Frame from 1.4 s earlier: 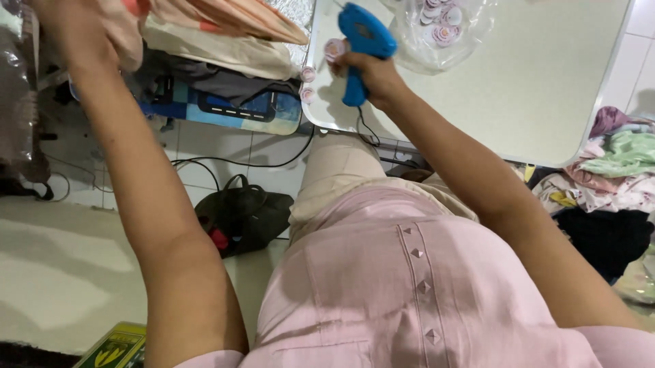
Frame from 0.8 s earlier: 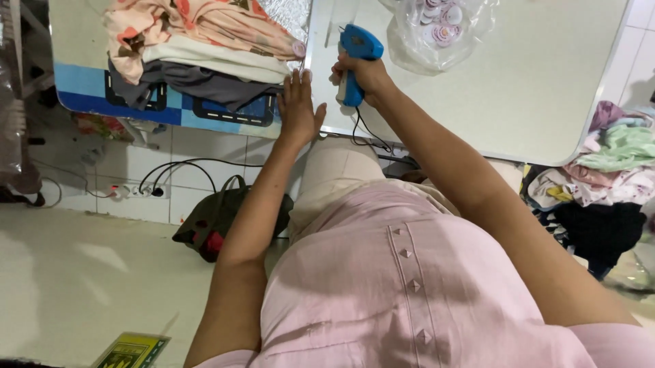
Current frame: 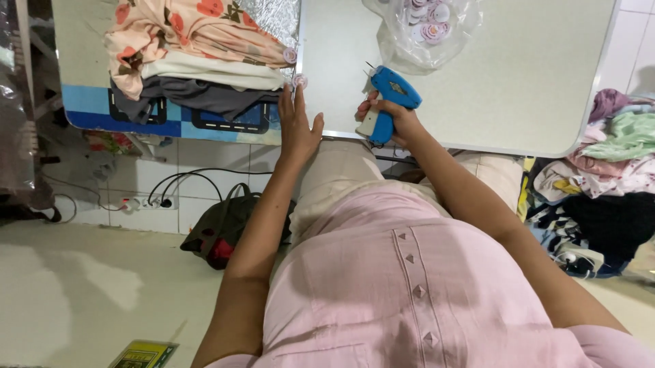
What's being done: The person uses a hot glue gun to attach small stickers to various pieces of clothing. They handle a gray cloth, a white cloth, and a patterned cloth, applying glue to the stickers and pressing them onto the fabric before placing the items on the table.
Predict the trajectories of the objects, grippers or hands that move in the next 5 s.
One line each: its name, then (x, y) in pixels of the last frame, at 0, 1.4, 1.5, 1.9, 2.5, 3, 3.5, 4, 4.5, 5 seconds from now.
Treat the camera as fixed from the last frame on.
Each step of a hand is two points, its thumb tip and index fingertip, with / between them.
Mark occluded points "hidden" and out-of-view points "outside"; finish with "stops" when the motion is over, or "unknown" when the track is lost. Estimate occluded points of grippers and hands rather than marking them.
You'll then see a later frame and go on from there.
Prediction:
blue tagging gun: (390, 97) (392, 105) (395, 107) (400, 108) (400, 111) (394, 110) (399, 114) (401, 116) (396, 115) (398, 109)
round pink tag: (290, 55) (290, 55) (290, 55) (290, 55) (296, 65) (301, 74) (308, 82) (303, 75) (298, 68) (293, 60)
left hand: (322, 117)/(301, 85) (329, 117)/(310, 87) (332, 119)/(313, 89) (327, 97)/(312, 65) (294, 61)/(292, 53) (294, 77)/(299, 69) (311, 85)/(309, 78) (315, 104)/(291, 80) (327, 114)/(303, 86) (333, 115)/(311, 84)
right hand: (373, 101)/(372, 97) (373, 111)/(373, 106) (375, 112)/(374, 109) (382, 112)/(381, 109) (387, 120)/(382, 112) (381, 118)/(377, 113) (384, 119)/(383, 117) (383, 120)/(381, 117) (379, 119)/(377, 117) (381, 115)/(378, 113)

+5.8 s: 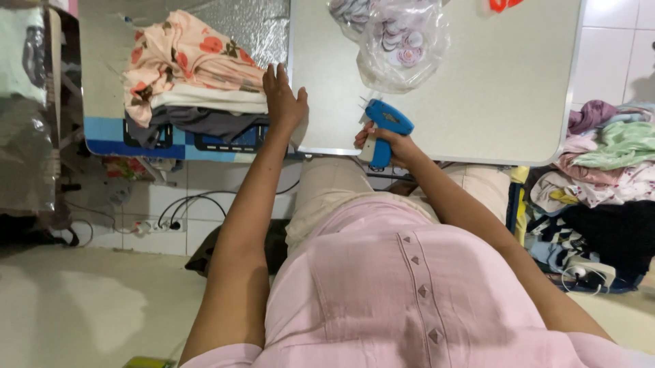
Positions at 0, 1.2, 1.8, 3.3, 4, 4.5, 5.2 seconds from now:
blue tagging gun: (386, 124) (394, 134) stops
left hand: (301, 93)/(279, 67) (329, 126)/(333, 118) (330, 134)/(334, 122) (329, 125)/(327, 128) (325, 140)/(325, 133) (362, 145)/(364, 146) (364, 143)/(365, 144)
right hand: (372, 134)/(368, 127) (375, 139)/(373, 135) (375, 137)/(373, 134) (377, 138)/(374, 136) (375, 138)/(373, 136) (371, 147)/(371, 138) (370, 149)/(374, 138)

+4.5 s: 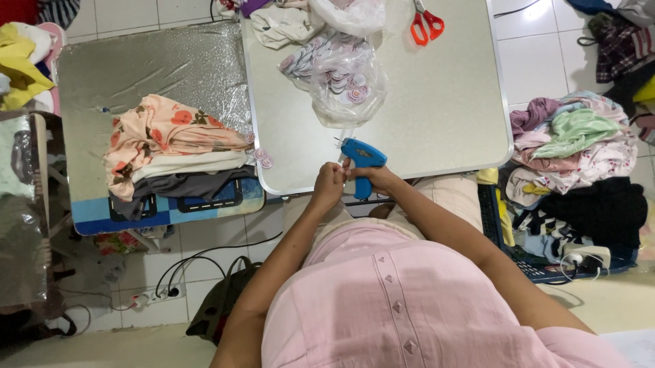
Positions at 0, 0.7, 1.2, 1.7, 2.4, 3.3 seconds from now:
blue tagging gun: (362, 159) (363, 160) (414, 122) (425, 50) outside (553, 211)
left hand: (338, 172)/(340, 172) (339, 170)/(341, 170) (326, 158)/(329, 159) (329, 164)/(332, 162) (327, 163)/(328, 163) (348, 156)/(350, 157)
right hand: (345, 173)/(344, 164) (344, 175)/(346, 164) (388, 137)/(396, 126) (397, 67)/(404, 55) (358, 18)/outside (531, 202)/(538, 203)

